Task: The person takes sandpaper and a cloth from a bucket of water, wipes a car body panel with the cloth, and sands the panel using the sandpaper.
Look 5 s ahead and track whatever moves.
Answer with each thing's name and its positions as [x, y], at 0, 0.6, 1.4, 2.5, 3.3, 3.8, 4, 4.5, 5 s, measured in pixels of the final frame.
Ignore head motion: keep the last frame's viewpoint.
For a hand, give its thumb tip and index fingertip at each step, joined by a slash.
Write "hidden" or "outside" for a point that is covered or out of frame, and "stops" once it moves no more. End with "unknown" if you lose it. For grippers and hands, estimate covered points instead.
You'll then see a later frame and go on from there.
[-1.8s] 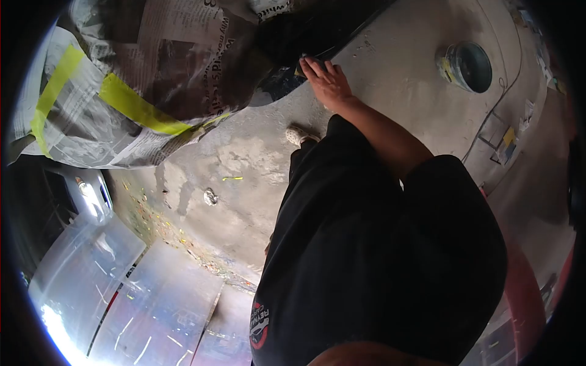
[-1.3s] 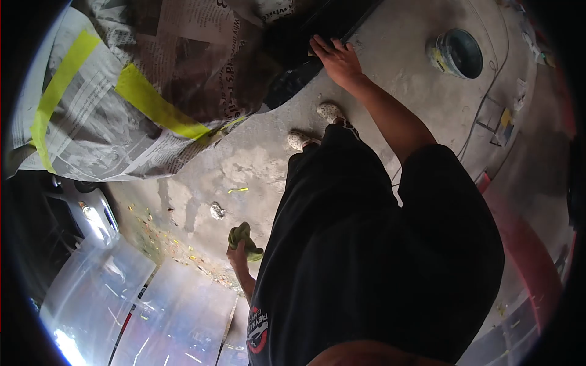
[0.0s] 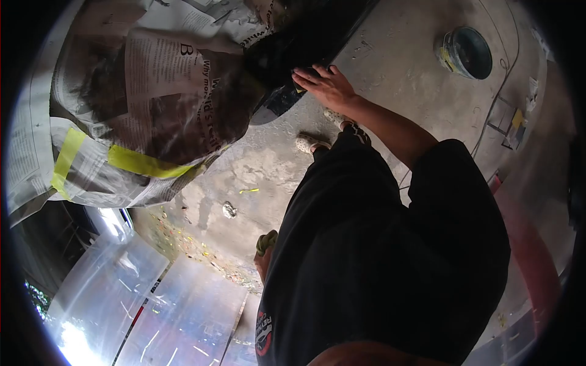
dark sandpaper pad: [303, 80] [344, 36] [356, 23] [310, 65] [313, 52] [334, 13] [307, 51] [317, 34] [335, 28]
right hand: [316, 86]/[295, 74] [356, 48]/[341, 29] [364, 40]/[349, 20] [324, 69]/[303, 59] [325, 57]/[307, 45] [342, 26]/[327, 10] [321, 57]/[306, 43] [329, 42]/[312, 28] [348, 40]/[331, 22]

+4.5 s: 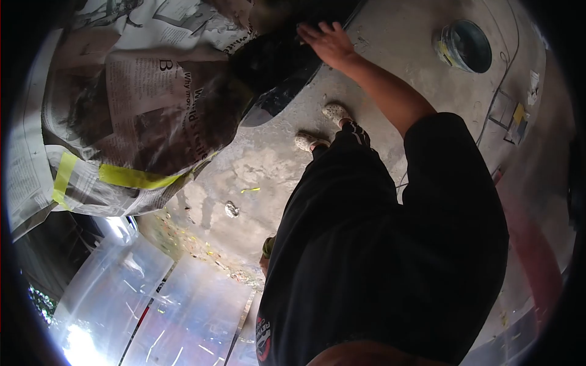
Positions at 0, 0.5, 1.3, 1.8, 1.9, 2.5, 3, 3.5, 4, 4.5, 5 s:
green cloth: hidden hidden hidden [264, 250] [264, 250] [254, 240] [260, 244] [265, 247] [270, 248] [272, 249] [270, 240]
dark sandpaper pad: [306, 34] [325, 26] [331, 49] [367, 25] [364, 14] [352, 14] [341, 13] [329, 12] [316, 23] [308, 33] [303, 46]
right hand: [319, 41]/[301, 28] [339, 37]/[320, 20] [343, 59]/[324, 41] [376, 38]/[369, 18] [368, 23]/[362, 6] [363, 27]/[349, 6] [349, 28]/[335, 10] [338, 26]/[325, 10] [325, 34]/[310, 21] [317, 45]/[305, 33] [316, 51]/[299, 39]

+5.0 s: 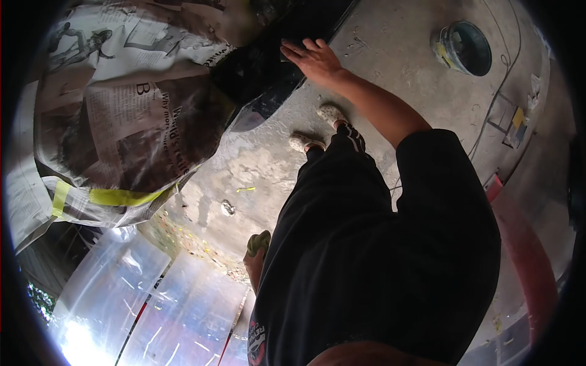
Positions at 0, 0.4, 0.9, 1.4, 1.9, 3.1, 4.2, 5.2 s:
green cloth: [259, 242] [260, 243] [260, 239] [266, 239] [271, 242] [261, 241] [255, 230] [285, 208]
dark sandpaper pad: [290, 51] [290, 59] [309, 53] [272, 79] [270, 72] [327, 30] [316, 47] outside
left hand: [262, 247]/[257, 245] [263, 248]/[261, 246] [263, 243]/[260, 240] [267, 242]/[262, 241] [273, 245]/[269, 243] [264, 245]/[261, 245] [257, 237]/[252, 236] [289, 212]/[284, 212]
right hand: [304, 56]/[287, 45] [306, 66]/[285, 53] [321, 62]/[301, 48] [285, 82]/[262, 80] [279, 76]/[263, 73] [335, 46]/[323, 26] [328, 62]/[311, 42] [347, 8]/outside

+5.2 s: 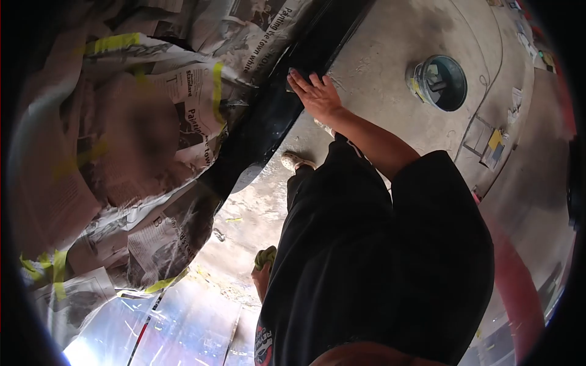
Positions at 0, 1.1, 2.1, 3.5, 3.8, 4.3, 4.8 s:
green cloth: [266, 257] hidden [266, 252] [289, 83] [266, 201] [277, 252] [267, 255]
dark sandpaper pad: [296, 81] [333, 14] [307, 53] [314, 42] [334, 18] [294, 71] [293, 75]
right hand: [311, 88]/[292, 71] [343, 27]/[329, 9] [317, 66]/[304, 50] [323, 57]/[312, 39] [343, 31]/[330, 13] [309, 80]/[290, 64] [310, 84]/[288, 69]

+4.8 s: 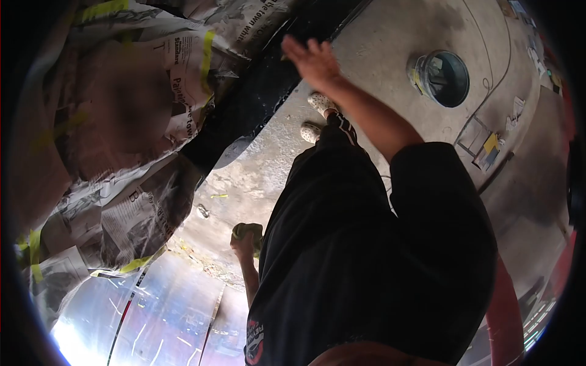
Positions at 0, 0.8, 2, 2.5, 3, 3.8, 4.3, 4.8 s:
green cloth: [249, 234] [244, 227] [245, 219] [245, 223] [243, 219] [245, 215] stops
dark sandpaper pad: [289, 49] [317, 22] [287, 39] [284, 36] [284, 40] [282, 51] [289, 56] [298, 44]
left hand: [252, 230]/[243, 226] [250, 226]/[244, 221] [254, 219]/[249, 217] [254, 223]/[248, 222] [252, 218]/[248, 215] [253, 216]/[248, 212] [256, 217]/[254, 213] [254, 216]/[253, 213]
right hand: [307, 60]/[285, 42] [312, 41]/[308, 13] [289, 55]/[296, 27] [288, 52]/[296, 26] [287, 54]/[294, 29] [292, 62]/[288, 39] [297, 68]/[285, 51] [309, 57]/[292, 41]

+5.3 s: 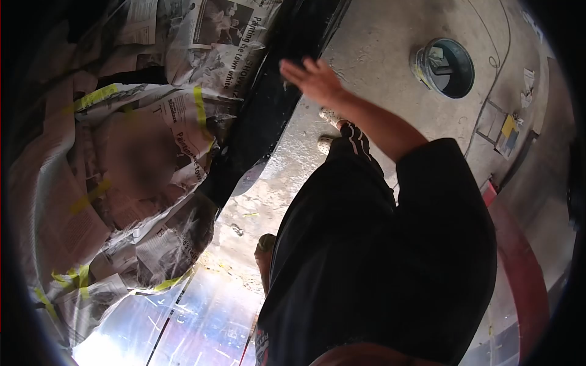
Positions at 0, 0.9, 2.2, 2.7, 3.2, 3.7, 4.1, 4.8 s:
green cloth: [266, 242] [267, 237] [249, 227] [265, 163] outside [311, 3] [306, 152] [327, 205]
dark sandpaper pad: [289, 72] [300, 83] [281, 126] [310, 64] [333, 36] [330, 22] [333, 4] outside
left hand: [271, 239]/[268, 240] [272, 236]/[266, 231] [255, 224]/[244, 212] [242, 155]/[251, 141] outside outside [303, 138]/[293, 146] [323, 196]/[317, 202]
right hand: [303, 79]/[284, 68] [313, 95]/[296, 80] [295, 134]/[273, 121] [322, 76]/[300, 63] [343, 46]/[322, 34] [345, 34]/[322, 21] [347, 16]/[326, 2] outside

